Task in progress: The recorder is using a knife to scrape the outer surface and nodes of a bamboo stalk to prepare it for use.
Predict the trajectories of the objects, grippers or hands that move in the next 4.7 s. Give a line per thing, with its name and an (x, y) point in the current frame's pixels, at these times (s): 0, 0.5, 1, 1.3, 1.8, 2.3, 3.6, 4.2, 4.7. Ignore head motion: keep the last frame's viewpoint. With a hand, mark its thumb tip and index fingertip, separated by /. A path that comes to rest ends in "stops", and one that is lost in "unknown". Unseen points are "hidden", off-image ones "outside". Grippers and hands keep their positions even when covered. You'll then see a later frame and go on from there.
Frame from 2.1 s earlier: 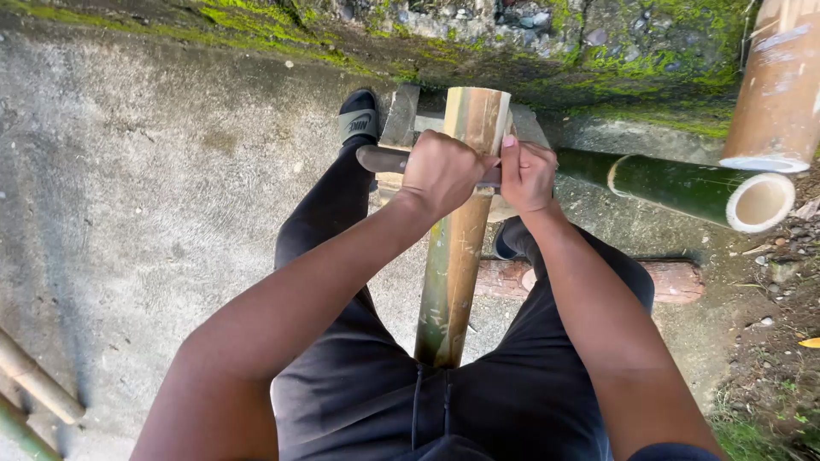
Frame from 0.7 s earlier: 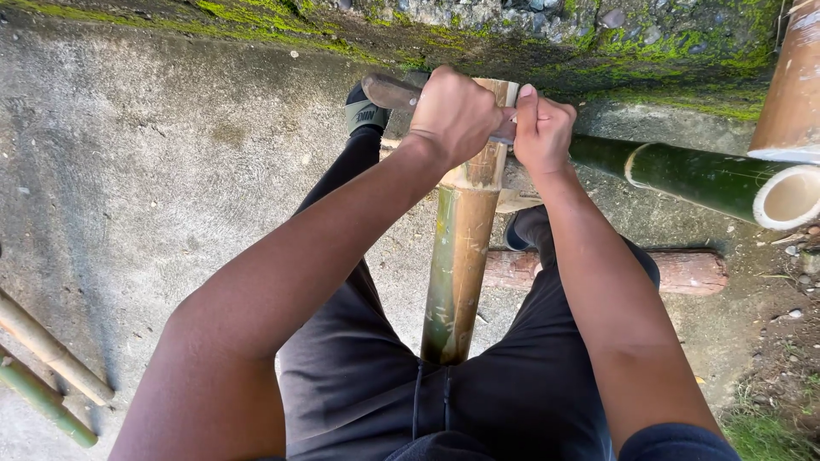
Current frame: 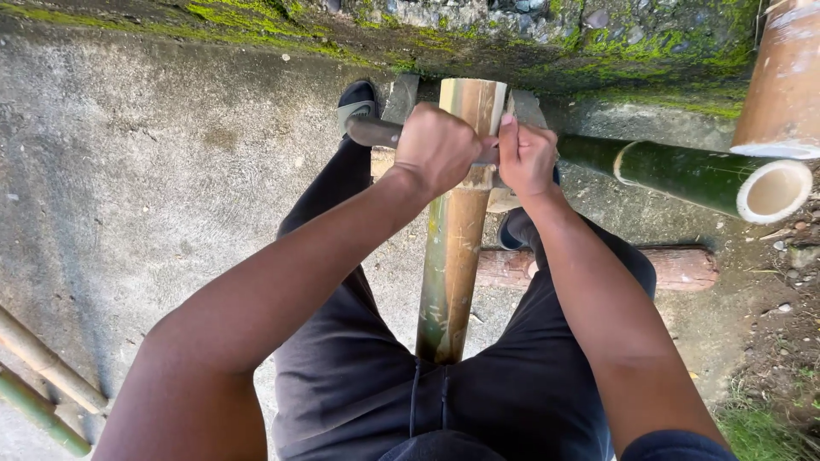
right hand: (508, 116)/(499, 136) (508, 124)/(511, 151) (506, 126)/(507, 151) (511, 128)/(512, 147) (514, 121)/(512, 146) (516, 133)/(517, 152) (514, 129)/(520, 152) (513, 133)/(521, 154) (514, 126)/(518, 147)

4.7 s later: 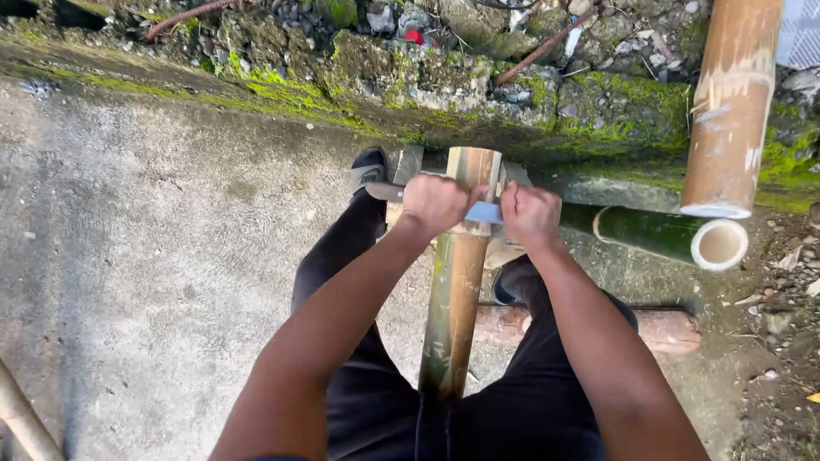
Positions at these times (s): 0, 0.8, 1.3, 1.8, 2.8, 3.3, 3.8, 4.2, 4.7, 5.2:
left hand: (484, 190)/(454, 205) (471, 204)/(444, 219) (469, 186)/(449, 203) (467, 179)/(450, 206) (466, 189)/(449, 218) (466, 171)/(448, 201) (467, 178)/(453, 205) (464, 179)/(450, 200) (462, 170)/(448, 197) (465, 177)/(450, 202)
right hand: (507, 184)/(511, 201) (502, 199)/(509, 213) (491, 175)/(508, 197) (493, 178)/(500, 195) (494, 184)/(502, 203) (496, 173)/(502, 194) (496, 179)/(504, 197) (494, 179)/(505, 195) (491, 170)/(499, 191) (494, 178)/(504, 194)

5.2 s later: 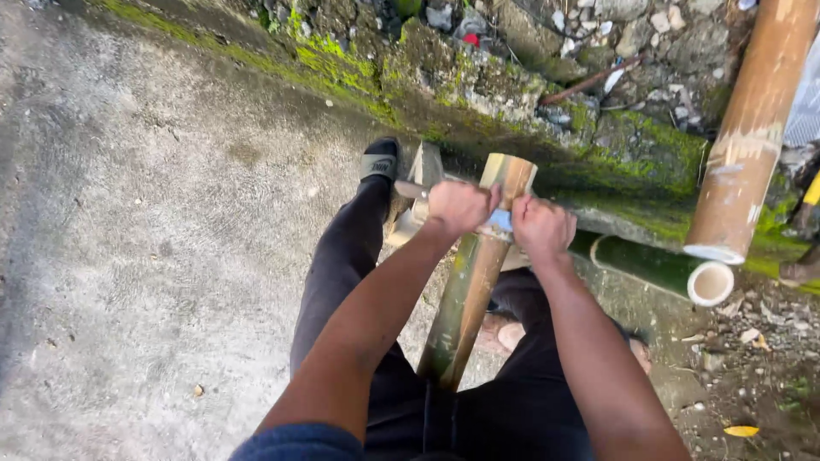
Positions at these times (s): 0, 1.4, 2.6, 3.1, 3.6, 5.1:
wooden-handled knife: (500, 220) (487, 240) (487, 244) (509, 228) (511, 217) (507, 235)
left hand: (498, 189)/(476, 210) (484, 209)/(463, 228) (483, 213)/(461, 231) (515, 193)/(490, 211) (516, 184)/(492, 205) (512, 205)/(481, 224)
right hand: (525, 195)/(528, 212) (512, 217)/(515, 228) (513, 220)/(520, 228) (534, 203)/(529, 220) (534, 192)/(533, 210) (533, 208)/(529, 226)

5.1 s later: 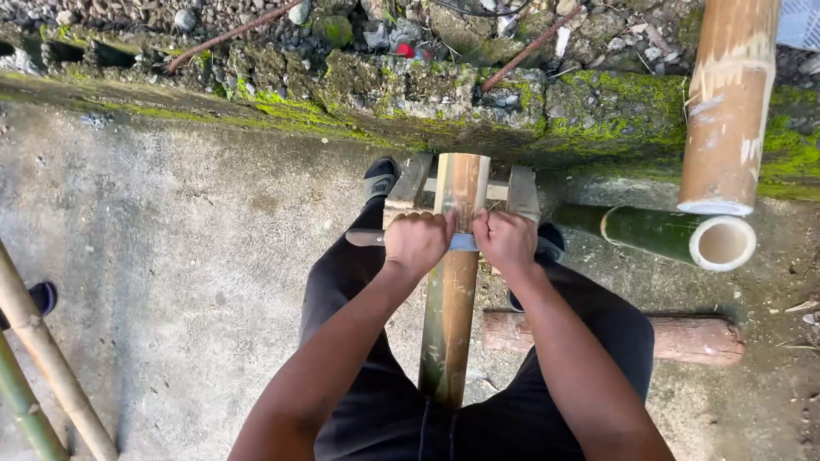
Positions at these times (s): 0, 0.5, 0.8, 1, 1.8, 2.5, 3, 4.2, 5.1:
wooden-handled knife: (461, 242) (490, 142) stops
left hand: (454, 213)/(435, 237) (496, 115)/(461, 132) (494, 109)/(465, 125) (494, 106)/(465, 122) (491, 107)/(465, 127) (494, 107)/(467, 128) (494, 106)/(467, 124) (490, 109)/(463, 135) (492, 107)/(467, 129)
right hand: (480, 210)/(487, 228) (514, 118)/(516, 143) (513, 110)/(513, 137) (514, 111)/(511, 137) (515, 112)/(510, 138) (519, 115)/(512, 139) (517, 115)/(512, 140) (513, 119)/(507, 140) (518, 117)/(513, 138)

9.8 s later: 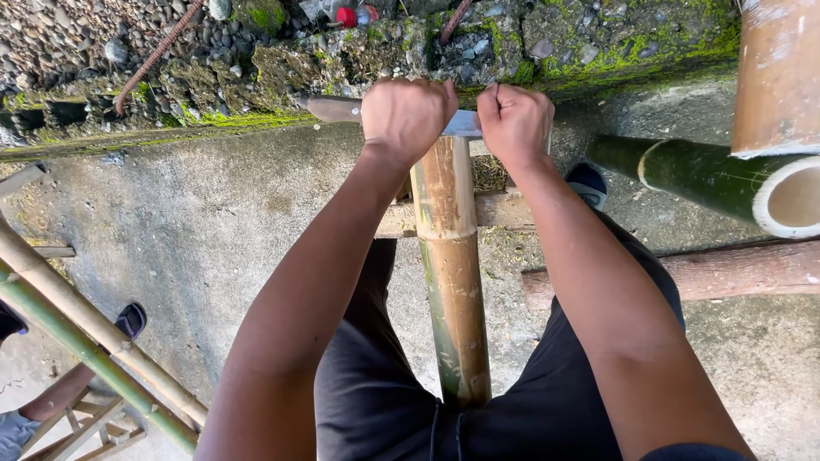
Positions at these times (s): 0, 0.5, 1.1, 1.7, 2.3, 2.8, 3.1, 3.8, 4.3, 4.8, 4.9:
wooden-handled knife: (461, 123) (461, 124) (459, 141) (456, 150) (458, 174) (456, 181) (457, 209) (455, 144) (458, 122) stops
left hand: (449, 83)/(426, 122) (449, 82)/(424, 119) (446, 107)/(425, 135) (442, 119)/(420, 146) (443, 145)/(426, 169) (442, 154)/(425, 178) (439, 185)/(425, 209) (440, 112)/(423, 138) (440, 85)/(425, 119) stops
right hand: (489, 84)/(486, 112) (488, 86)/(487, 112) (483, 105)/(488, 130) (479, 114)/(488, 137) (478, 138)/(490, 157) (477, 149)/(488, 165) (474, 177)/(487, 193) (477, 108)/(489, 132) (482, 80)/(488, 108) stops

